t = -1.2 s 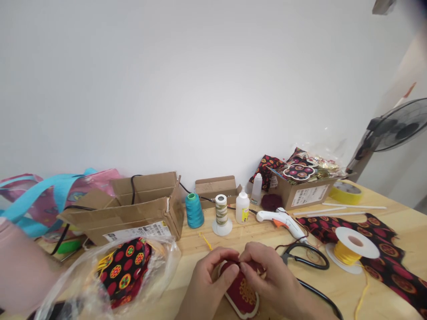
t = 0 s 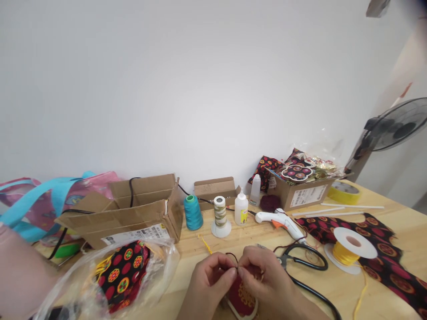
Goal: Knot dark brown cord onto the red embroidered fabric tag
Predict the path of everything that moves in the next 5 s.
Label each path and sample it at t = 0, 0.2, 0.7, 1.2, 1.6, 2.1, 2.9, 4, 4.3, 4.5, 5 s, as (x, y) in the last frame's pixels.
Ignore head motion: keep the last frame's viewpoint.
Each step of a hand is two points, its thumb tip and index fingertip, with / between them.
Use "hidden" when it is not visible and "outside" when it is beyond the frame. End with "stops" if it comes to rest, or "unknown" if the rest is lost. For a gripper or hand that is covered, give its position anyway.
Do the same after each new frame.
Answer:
green tassel: hidden hidden hidden (241, 291) hidden hidden hidden hidden (241, 282) hidden hidden
left hand: (238, 270)/(236, 272) (237, 276)/(234, 277) (235, 265)/(233, 271) (237, 270)/(235, 278) (235, 265)/(233, 264) (234, 269)/(236, 268) (232, 265)/(235, 268) (241, 270)/(250, 278) (232, 260)/(243, 267) (244, 269)/(245, 282) (243, 273)/(241, 297)
right hand: (242, 268)/(241, 279) (244, 272)/(244, 284) (236, 263)/(237, 271) (241, 261)/(246, 269) (238, 259)/(239, 267) (235, 261)/(239, 271) (235, 259)/(242, 270) (236, 261)/(241, 270) (240, 253)/(245, 263) (237, 253)/(244, 264) (237, 259)/(242, 271)

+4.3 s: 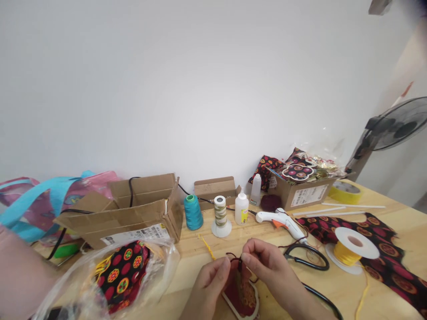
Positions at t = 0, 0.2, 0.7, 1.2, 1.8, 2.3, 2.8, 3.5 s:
red embroidered fabric tag: (242, 294) (245, 297) (246, 302) (244, 296) (243, 299) (245, 296) stops
dark brown cord: (238, 260) (238, 262) (238, 271) (238, 264) (236, 270) (237, 265) (235, 272) (236, 261)
left hand: (233, 260)/(244, 267) (246, 269)/(246, 283) (244, 274)/(243, 298) (234, 263)/(234, 287) (240, 272)/(245, 300) (240, 265)/(243, 275) (235, 272)/(236, 284) (232, 256)/(236, 256)
right hand: (241, 253)/(246, 263) (239, 254)/(245, 264) (239, 259)/(243, 271) (239, 256)/(243, 267) (241, 267)/(242, 272) (238, 260)/(241, 267) (238, 264)/(240, 272) (242, 254)/(247, 265)

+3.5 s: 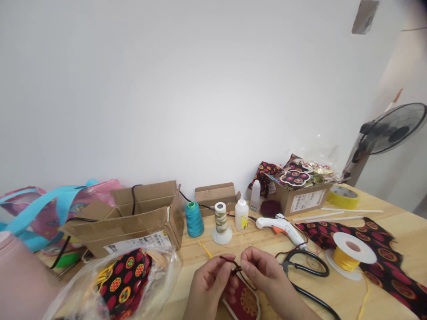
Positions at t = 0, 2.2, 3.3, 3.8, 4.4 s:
red embroidered fabric tag: (243, 300) (244, 309) (234, 291) (234, 291) (244, 311)
dark brown cord: (237, 268) (251, 297) outside outside (250, 293)
black-handled scissors: (300, 275) hidden hidden hidden (308, 296)
left hand: (232, 262)/(237, 262) (246, 294)/(249, 292) outside/(256, 316) outside/(257, 315) (246, 286)/(247, 303)

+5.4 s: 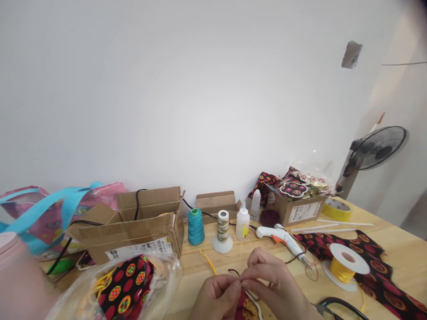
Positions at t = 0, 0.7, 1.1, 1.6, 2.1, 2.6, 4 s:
red embroidered fabric tag: (248, 307) (247, 308) (247, 308) (248, 311) (248, 310) (248, 310) (234, 312)
dark brown cord: (240, 280) (242, 281) (243, 282) (245, 286) (260, 265) (266, 257) hidden
green tassel: hidden hidden hidden hidden (249, 289) (263, 282) hidden
left hand: (241, 278)/(245, 295) (244, 283)/(246, 282) (247, 284)/(246, 280) (249, 289)/(245, 288) unknown
right hand: (242, 280)/(238, 287) (244, 274)/(245, 285) (242, 272)/(246, 283) (242, 270)/(249, 282) (258, 253)/(264, 266) (278, 233)/(271, 236) unknown

